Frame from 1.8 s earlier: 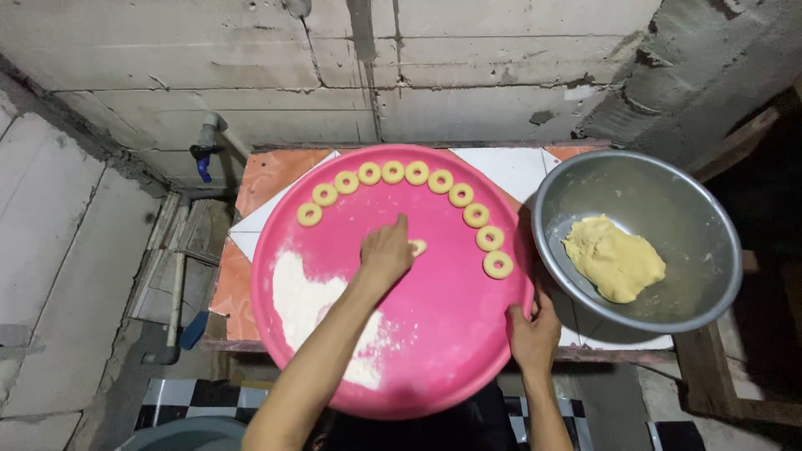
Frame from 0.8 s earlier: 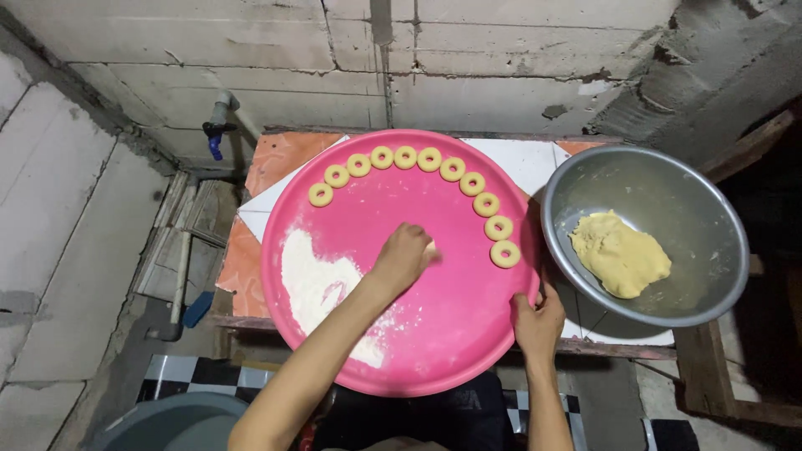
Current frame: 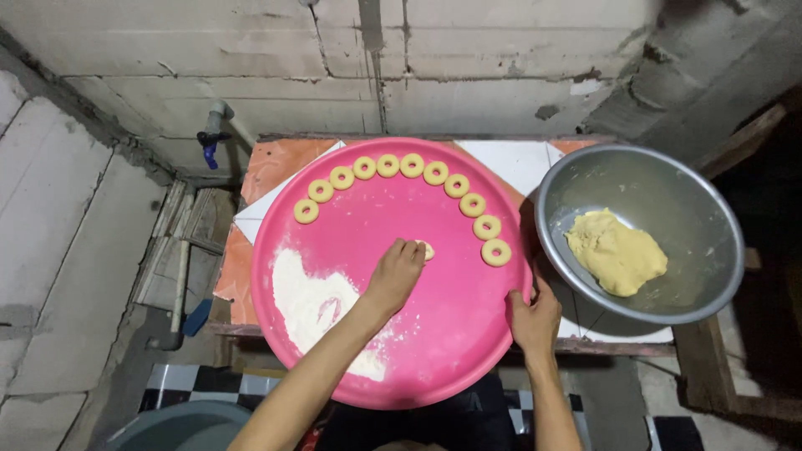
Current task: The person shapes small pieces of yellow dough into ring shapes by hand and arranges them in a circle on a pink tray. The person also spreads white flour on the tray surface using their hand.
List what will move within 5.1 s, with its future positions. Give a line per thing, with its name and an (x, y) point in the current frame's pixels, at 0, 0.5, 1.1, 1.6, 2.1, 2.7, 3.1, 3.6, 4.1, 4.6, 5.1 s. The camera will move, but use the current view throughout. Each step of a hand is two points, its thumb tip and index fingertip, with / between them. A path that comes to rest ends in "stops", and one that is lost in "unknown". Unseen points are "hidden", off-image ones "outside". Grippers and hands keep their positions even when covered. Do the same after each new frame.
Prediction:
small piece of yellow dough: (425, 251) (431, 244) (431, 245) (431, 252) (436, 251) (442, 247) (442, 242) (445, 241) (436, 250) (442, 242) (434, 243)
left hand: (421, 268)/(420, 252) (424, 245)/(420, 239) (428, 243)/(425, 227) (420, 261)/(418, 245) (429, 268)/(430, 249) (433, 257)/(436, 242) (434, 244)/(431, 238) (442, 247)/(438, 242) (420, 256)/(426, 250) (445, 250)/(433, 243) (424, 262)/(429, 259)

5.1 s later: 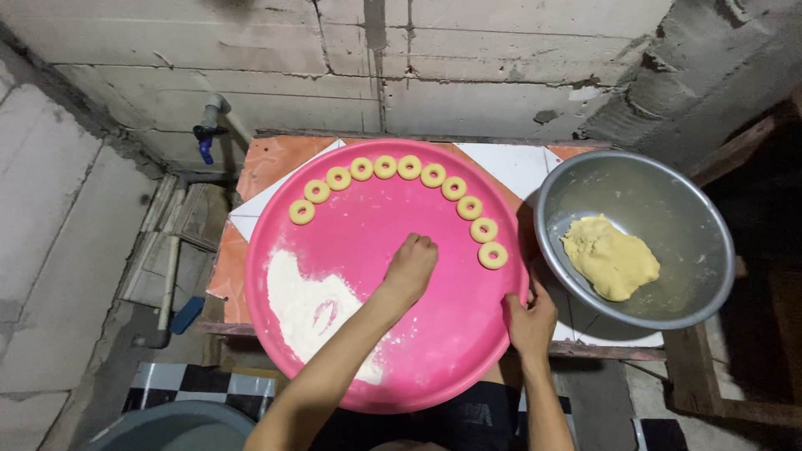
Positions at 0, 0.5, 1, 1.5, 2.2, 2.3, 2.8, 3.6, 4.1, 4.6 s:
small piece of yellow dough: (434, 243) (426, 244) (423, 243) (429, 231) (430, 247) (425, 249) (426, 238) (417, 245) (425, 240) (422, 232)
left hand: (422, 261)/(427, 258) (428, 250)/(422, 236) (412, 252)/(409, 247) (431, 245)/(425, 229) (435, 267)/(425, 252) (413, 264)/(412, 253) (428, 243)/(412, 242) (419, 255)/(416, 246) (427, 240)/(420, 238) (421, 234)/(415, 217)

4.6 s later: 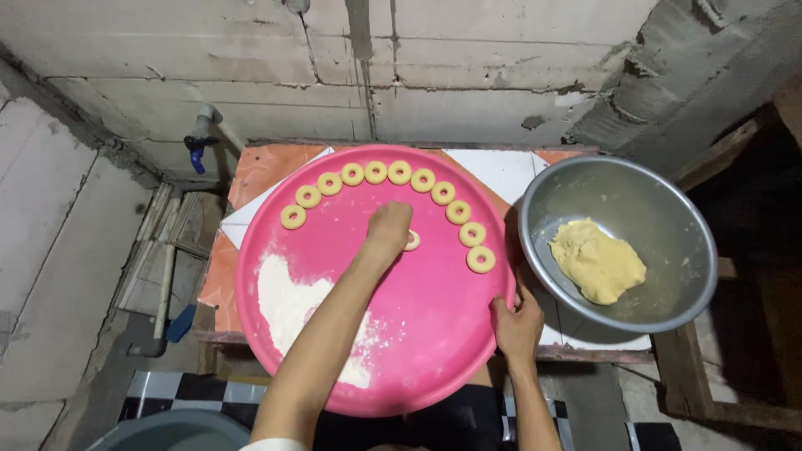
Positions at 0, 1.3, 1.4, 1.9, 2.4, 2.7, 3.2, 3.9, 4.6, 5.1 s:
left hand: (410, 241)/(404, 225) (405, 234)/(399, 232) (400, 239)/(405, 208) (391, 236)/(397, 251) (408, 254)/(410, 250) (407, 236)/(407, 234) (404, 256)/(398, 259) (411, 241)/(409, 221) (408, 226)/(409, 219) (400, 257)/(387, 244)

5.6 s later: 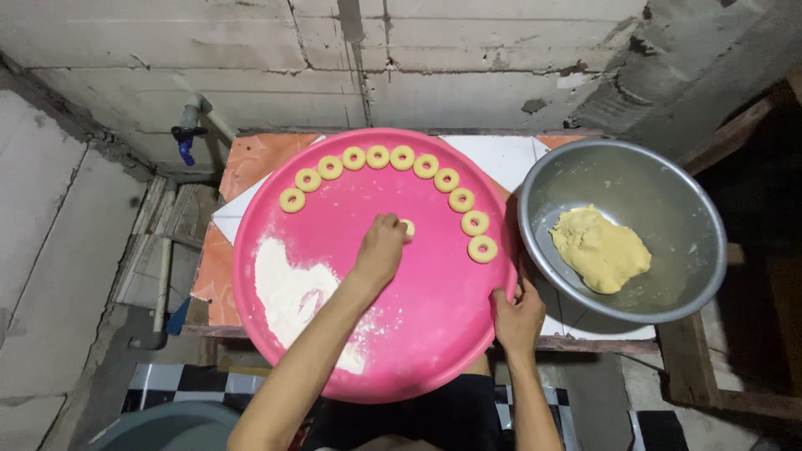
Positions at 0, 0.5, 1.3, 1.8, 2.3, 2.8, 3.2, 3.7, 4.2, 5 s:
left hand: (413, 236)/(402, 235) (407, 231)/(404, 219) (389, 243)/(388, 245) (403, 238)/(407, 232) (404, 226)/(398, 226) (405, 227)/(387, 200) (399, 248)/(394, 237) (404, 232)/(400, 223) (398, 216)/(396, 218) (407, 240)/(403, 229)

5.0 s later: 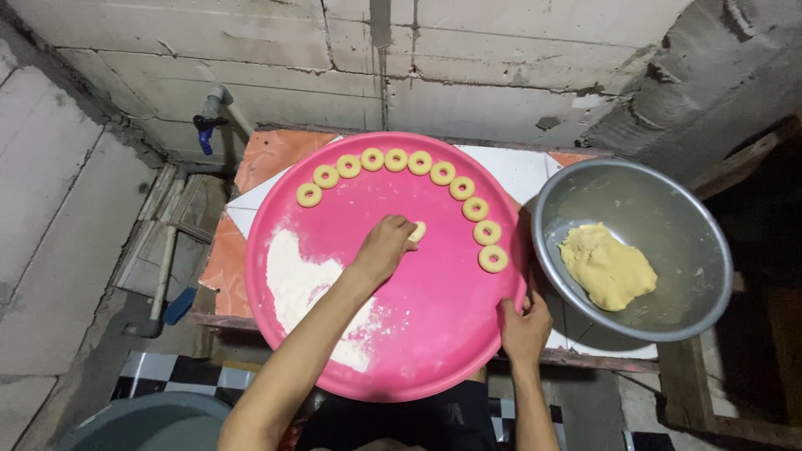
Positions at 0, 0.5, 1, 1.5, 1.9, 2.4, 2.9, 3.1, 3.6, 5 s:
small piece of yellow dough: (416, 231) (415, 228) (432, 272) (449, 257) (450, 235) (448, 234) (434, 234) (448, 241) hidden hidden
round pink tray: (386, 266) (384, 265) (379, 271) (385, 268) (390, 266) (391, 266) (392, 261) (393, 270) (398, 279) (400, 282)
left hand: (416, 245)/(413, 234) (418, 240)/(414, 243) (423, 290)/(420, 272) (294, 231)/(275, 217) (287, 224)/(260, 213) (288, 227)/(265, 216) (264, 241)/(252, 217) (266, 253)/(251, 222) (261, 219)/(263, 223) (268, 215)/(270, 221)
right hand: (505, 301)/(515, 290) (505, 302)/(512, 293) (484, 324)/(494, 296) (440, 237)/(436, 237) (473, 202)/(449, 225) (458, 215)/(447, 215) (438, 218)/(430, 216) (459, 218)/(444, 224) (381, 258)/(384, 229) (343, 279)/(353, 239)

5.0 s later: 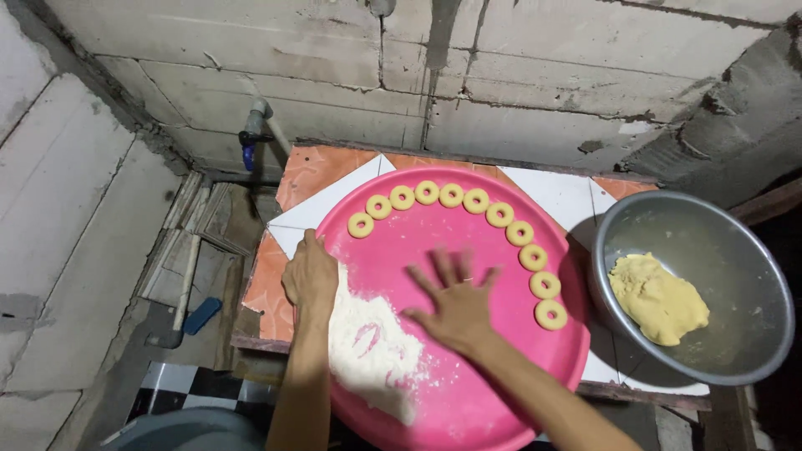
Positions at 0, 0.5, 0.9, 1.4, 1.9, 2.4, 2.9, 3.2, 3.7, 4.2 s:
right hand: (398, 309)/(405, 266) (401, 302)/(410, 259) (420, 281)/(428, 238) (423, 284)/(430, 244) (435, 267)/(440, 231) (396, 242)/(402, 210) (358, 253)/(368, 211) (404, 284)/(416, 241) (423, 271)/(435, 231) (430, 253)/(438, 218)

